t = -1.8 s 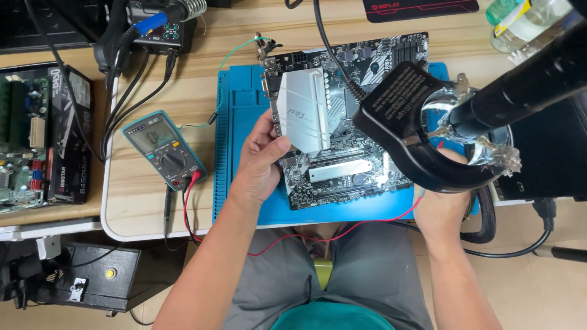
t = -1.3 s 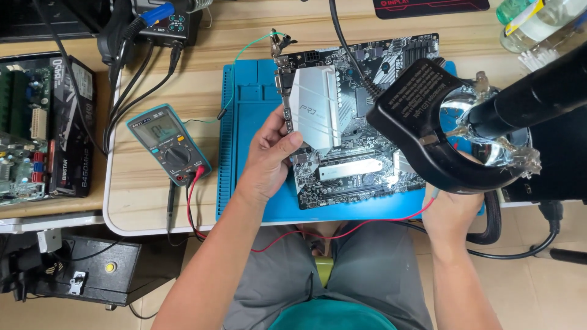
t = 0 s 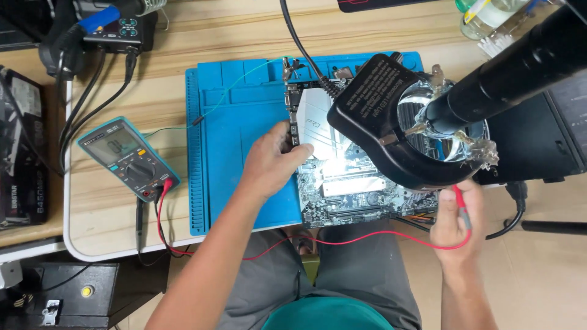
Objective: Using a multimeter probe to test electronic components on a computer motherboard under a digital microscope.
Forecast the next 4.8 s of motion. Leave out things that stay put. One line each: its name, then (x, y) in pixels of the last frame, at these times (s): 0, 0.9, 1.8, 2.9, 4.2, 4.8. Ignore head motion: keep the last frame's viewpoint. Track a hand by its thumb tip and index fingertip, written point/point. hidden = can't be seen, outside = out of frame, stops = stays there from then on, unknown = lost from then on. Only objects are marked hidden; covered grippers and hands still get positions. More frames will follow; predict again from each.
red multimeter probe: (460, 200) (382, 245) (328, 240) (336, 198) (336, 208) (332, 222)
left hand: (307, 147)/(305, 128) (314, 145)/(299, 123) (315, 147)/(303, 126) (317, 156)/(298, 120) (318, 153)/(296, 120) (314, 149)/(300, 120)
right hand: (449, 194)/(451, 180) (367, 239)/(376, 230) (317, 232)/(316, 223) (323, 196)/(325, 197) (318, 203)/(320, 205) (315, 215)/(316, 214)

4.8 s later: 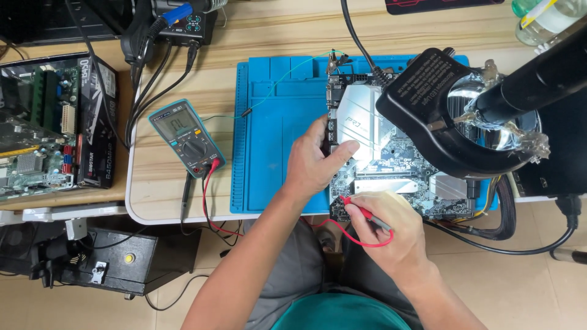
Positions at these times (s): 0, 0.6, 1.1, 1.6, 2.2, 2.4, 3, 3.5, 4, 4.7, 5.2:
red multimeter probe: (366, 214) (355, 228) (355, 228) (357, 227) (358, 228) (358, 228) (357, 228) (357, 231) (365, 229) (371, 236) (366, 256)
right hand: (350, 206)/(350, 205) (350, 220)/(346, 212) (350, 218)/(345, 211) (351, 218)/(347, 210) (352, 218)/(346, 210) (351, 218)/(347, 210) (351, 218)/(347, 210) (350, 220)/(348, 213) (358, 220)/(355, 210) (364, 227)/(359, 219) (357, 251)/(354, 241)

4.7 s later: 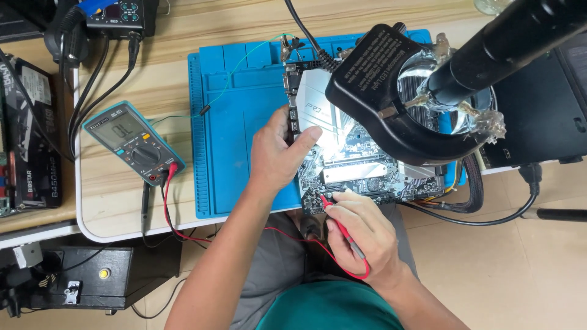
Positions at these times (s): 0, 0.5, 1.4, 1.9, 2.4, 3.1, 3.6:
red multimeter probe: (341, 227) (338, 248) (348, 252) (343, 251) (349, 254) (363, 247) (466, 208)
right hand: (334, 218)/(329, 211) (329, 244)/(325, 233) (342, 249)/(337, 240) (343, 246)/(333, 239) (343, 250)/(338, 239) (360, 254)/(347, 235) (453, 204)/(444, 198)

